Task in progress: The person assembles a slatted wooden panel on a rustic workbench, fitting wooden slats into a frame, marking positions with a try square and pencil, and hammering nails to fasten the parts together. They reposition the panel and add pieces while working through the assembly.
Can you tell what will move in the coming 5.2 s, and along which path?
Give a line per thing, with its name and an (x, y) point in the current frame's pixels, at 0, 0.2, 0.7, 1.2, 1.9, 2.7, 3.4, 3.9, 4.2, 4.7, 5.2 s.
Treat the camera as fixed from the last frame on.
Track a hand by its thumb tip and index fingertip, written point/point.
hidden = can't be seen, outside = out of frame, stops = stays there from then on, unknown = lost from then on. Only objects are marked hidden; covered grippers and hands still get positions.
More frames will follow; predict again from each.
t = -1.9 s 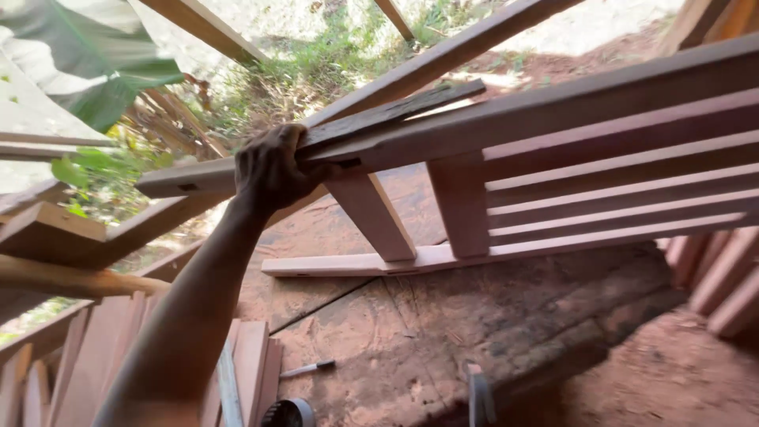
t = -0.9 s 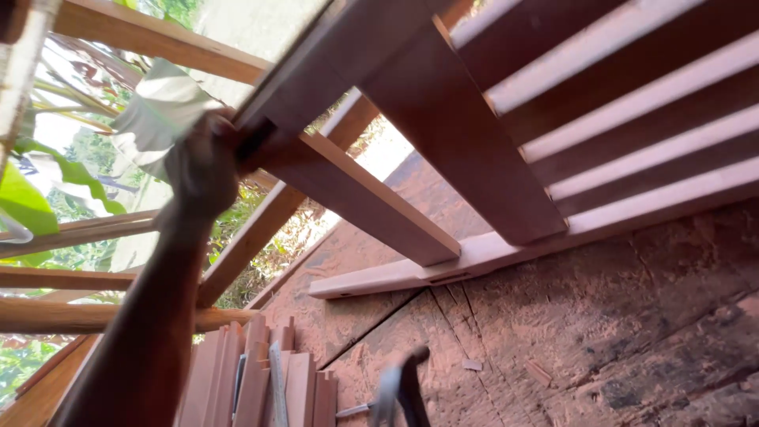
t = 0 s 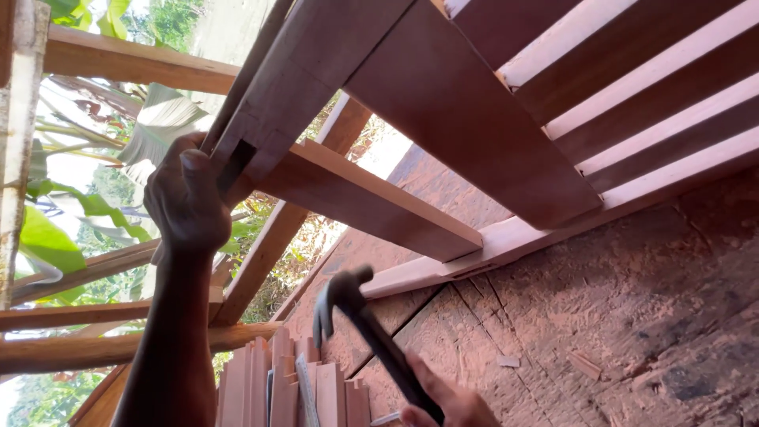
slatted wooden chair-back frame: (492, 125) (493, 126) (484, 134) (436, 231) (436, 242) (411, 251) (417, 241) (424, 214) (414, 215) (400, 255) (413, 246)
black-handled claw hammer: (377, 340) (413, 309) (528, 372) outside (521, 154) outside outside outside outside hidden outside
weathered scrap wood stick: (247, 74) (253, 77) (305, 80) (407, 144) (431, 165) (412, 189) (504, 180) (458, 80) (453, 83) outside outside
left hand: (186, 156)/(220, 146) (189, 160)/(224, 156) (226, 168)/(243, 162) (357, 201)/(341, 188) (383, 212)/(360, 200) (381, 229)/(351, 207) (416, 216)/(376, 211) (424, 156)/(383, 138) (417, 158)/(373, 144) (687, 39)/(592, 109) (757, 42)/(662, 34)
right hand: (408, 410)/(409, 346) (447, 366)/(424, 323) unknown

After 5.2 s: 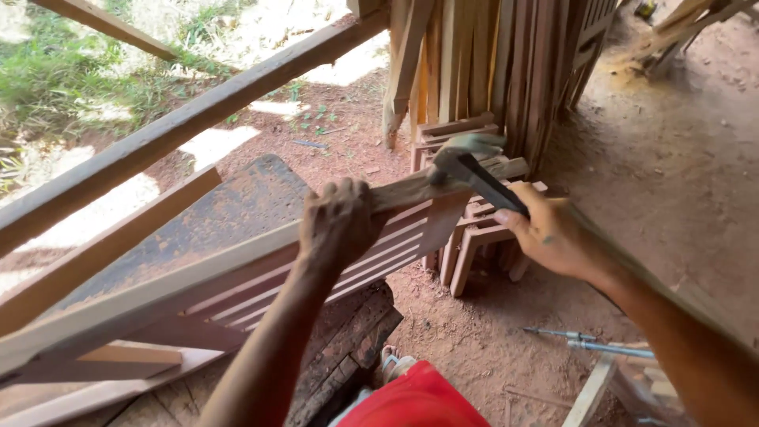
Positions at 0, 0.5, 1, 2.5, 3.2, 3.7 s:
slatted wooden chair-back frame: (213, 320) (210, 320) (219, 320) (174, 349) (196, 322) (213, 311)
black-handled claw hammer: (500, 196) (485, 193) (556, 285) hidden (249, 215) (280, 201)
weathered scrap wood stick: (406, 192) (397, 184) (410, 222) (139, 262) (20, 419) outside
left hand: (385, 214)/(357, 199) (376, 213)/(342, 201) (359, 250)/(332, 235) (65, 343)/(19, 356) outside outside
right hand: (505, 214)/(512, 195) (491, 217)/(499, 198) (558, 263)/(547, 270) unknown

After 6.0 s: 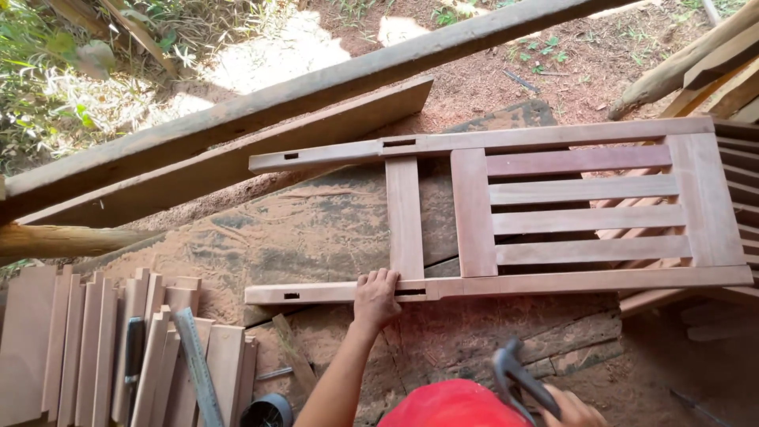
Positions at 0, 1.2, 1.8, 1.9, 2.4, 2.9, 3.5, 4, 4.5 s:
slatted wooden chair-back frame: (480, 213) (491, 204) (488, 204) (488, 204) (488, 201) (487, 201) (482, 197) (474, 203) (465, 206)
black-handled claw hammer: (531, 389) (453, 324) stops
left hand: (393, 291)/(394, 278) (336, 239)/(336, 251) (334, 236)/(334, 249) (334, 236)/(334, 248) (332, 240)/(329, 249) (333, 246)/(330, 255) (334, 241)/(328, 251) (373, 291)/(370, 267) (354, 276)/(350, 249)
right hand: (548, 406)/(544, 386) (582, 245)/(599, 235) (579, 247)/(596, 238) (582, 248)/(597, 238) (580, 244)/(597, 232) (579, 237)/(595, 222) (573, 230)/(591, 216) (565, 269)/(586, 248) (544, 278)/(560, 269)

